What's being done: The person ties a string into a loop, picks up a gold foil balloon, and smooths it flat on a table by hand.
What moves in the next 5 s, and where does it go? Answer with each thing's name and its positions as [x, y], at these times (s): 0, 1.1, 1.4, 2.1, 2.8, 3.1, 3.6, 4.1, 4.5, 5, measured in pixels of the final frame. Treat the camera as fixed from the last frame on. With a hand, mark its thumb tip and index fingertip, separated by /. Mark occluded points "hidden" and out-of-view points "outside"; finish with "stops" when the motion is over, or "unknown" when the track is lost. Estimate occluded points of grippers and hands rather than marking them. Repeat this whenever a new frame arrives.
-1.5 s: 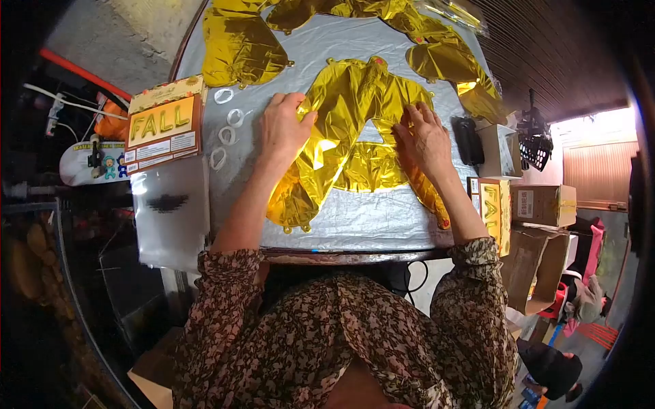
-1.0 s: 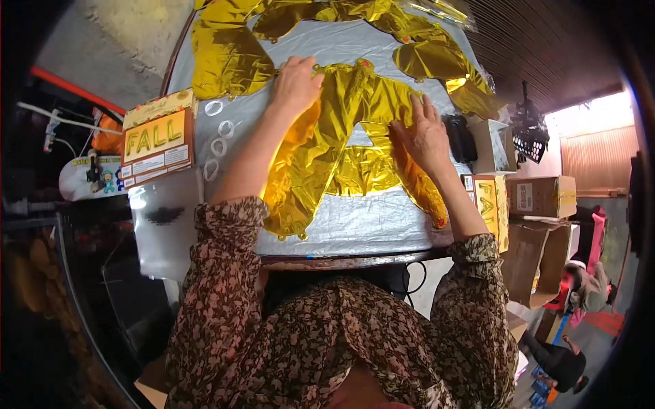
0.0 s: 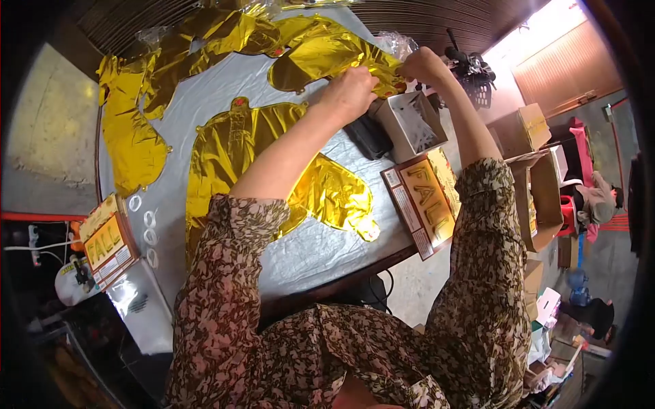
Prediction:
gold foil letter balloon: [333, 53] [332, 49] [337, 52] [359, 46] [322, 39] [334, 35] [236, 28] [67, 82] [287, 28] [238, 160]
left hand: [374, 95]/[374, 86] [378, 69]/[371, 67] [399, 112]/[393, 73] [264, 8]/outside [368, 68]/[369, 61] [307, 1]/[295, 6] [75, 58]/[77, 57] unknown
right hand: [407, 74]/[403, 72] [399, 26]/[392, 55] [395, 55]/[391, 54] [451, 71]/[449, 80] [381, 50]/[384, 57] [399, 50]/[404, 54] outside outside [389, 20]/[389, 24] [331, 132]/[313, 158]

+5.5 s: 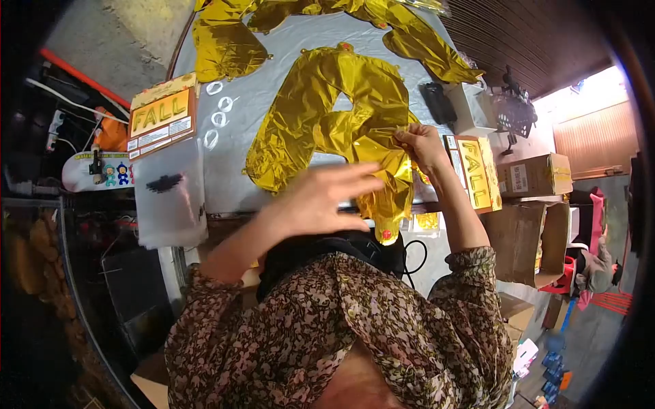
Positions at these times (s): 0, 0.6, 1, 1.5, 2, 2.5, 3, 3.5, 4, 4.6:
gold foil letter balloon: [377, 128] [383, 121] [381, 118] [380, 112] [374, 105] [373, 106] [373, 106] [372, 107] [383, 115] [383, 115]
left hand: [363, 214]/[380, 185] [308, 97]/[307, 88] [325, 94]/[324, 81] [320, 96]/[321, 85] [297, 66]/[296, 58] [305, 54]/[303, 46] [305, 57]/[304, 45] [304, 52]/[302, 42] [272, 33]/[273, 20] outside
right hand: [394, 130]/[397, 137] [397, 115]/[397, 119] [397, 110]/[401, 118] [394, 100]/[395, 105] [378, 103]/[381, 73] unknown

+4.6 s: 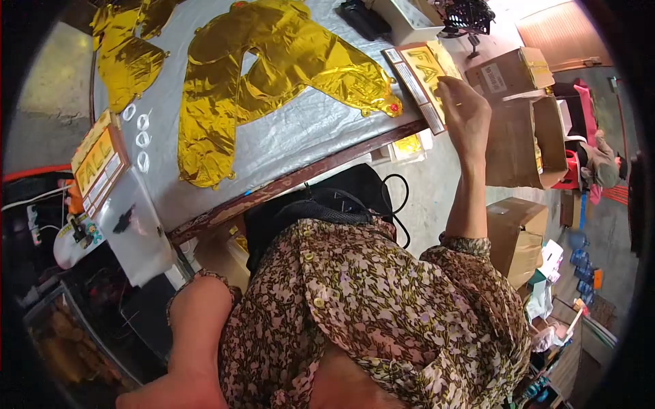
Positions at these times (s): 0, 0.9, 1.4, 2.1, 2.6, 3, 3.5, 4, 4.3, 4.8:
gold foil letter balloon: [302, 56] [302, 57] [302, 54] [327, 66] [337, 72] [386, 64] [277, 62] [301, 66] [298, 63] [345, 40]
right hand: [443, 87]/[443, 79] [368, 116]/[373, 94] [370, 111]/[371, 99] [413, 76]/[403, 75] [432, 89]/[419, 73] [488, 83]/[466, 55] [378, 99]/[374, 107] [355, 116]/[353, 118] [355, 108]/[356, 109] outside

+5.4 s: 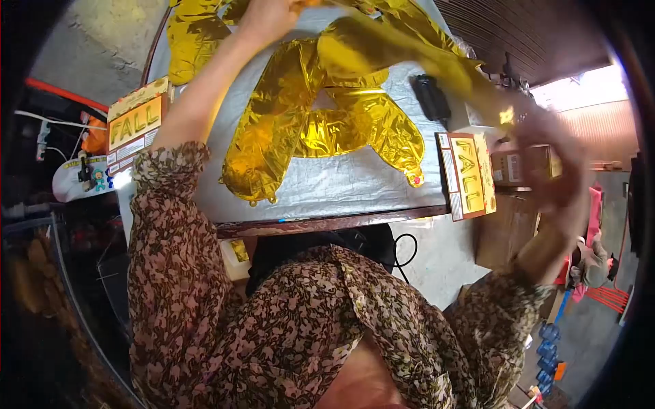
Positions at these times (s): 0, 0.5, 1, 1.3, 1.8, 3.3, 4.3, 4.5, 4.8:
gold foil letter balloon: [409, 51] [367, 105] [359, 106] [357, 105] [354, 103] hidden [354, 100] stops
left hand: [307, 12]/outside [287, 89]/[309, 72] [289, 89]/[295, 72] [279, 85]/[275, 70] [325, 38]/[321, 30] [308, 37]/[309, 26] [273, 72]/[262, 62] stops
right hand: [519, 161]/[521, 130] [405, 194]/[407, 182] [357, 117]/[359, 85] unknown

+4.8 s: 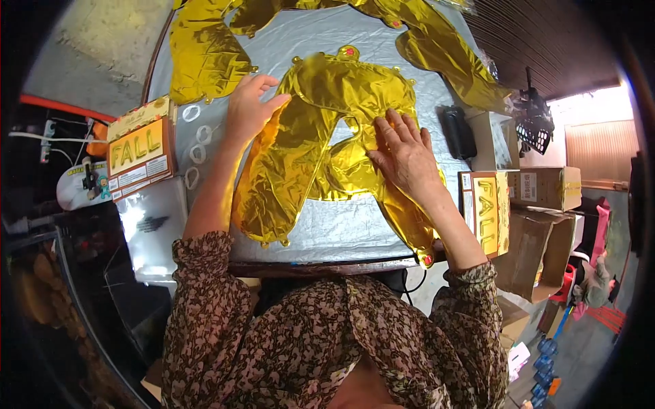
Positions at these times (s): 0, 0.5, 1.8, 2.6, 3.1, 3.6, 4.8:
gold foil letter balloon: [375, 138] [376, 139] [379, 148] [388, 160] [388, 159] [388, 153] [381, 148]
left hand: [285, 96]/[274, 83] [286, 96]/[275, 83] [287, 96]/[276, 79] [308, 106]/[301, 81] [308, 106]/[301, 81] [308, 106]/[301, 81] [317, 65]/[303, 57]
right hand: [373, 153]/[383, 118] [373, 153]/[385, 120] [369, 162]/[389, 134] [412, 140]/[418, 123] [390, 169]/[400, 140] [385, 175]/[396, 147] [387, 172]/[398, 139]

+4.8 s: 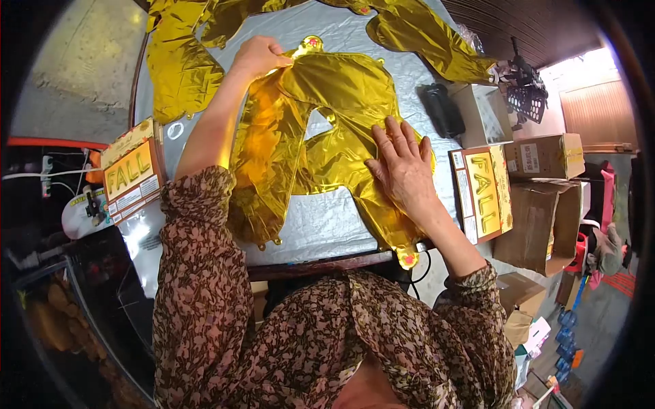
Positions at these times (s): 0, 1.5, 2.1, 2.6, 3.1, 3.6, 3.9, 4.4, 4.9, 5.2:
gold foil letter balloon: [363, 138] [353, 112] [354, 115] [357, 121] [356, 123] [357, 119] [357, 119] [351, 120] [347, 123] [344, 120]
left hand: [289, 65]/[275, 59] [259, 66]/[254, 47] [251, 66]/[248, 49] [279, 124]/[274, 99] [291, 145]/[287, 114] [292, 147]/[288, 115] [292, 147]/[288, 114] [283, 138]/[284, 113] [260, 117]/[263, 99] [261, 114]/[264, 95]
right hand: [372, 161]/[378, 127] [374, 136]/[374, 104] [374, 135]/[375, 101] [372, 143]/[370, 109] [332, 165]/[327, 145] [338, 157]/[335, 149] [336, 148]/[336, 140] [328, 160]/[325, 150] [317, 166]/[315, 157] [322, 171]/[318, 160]

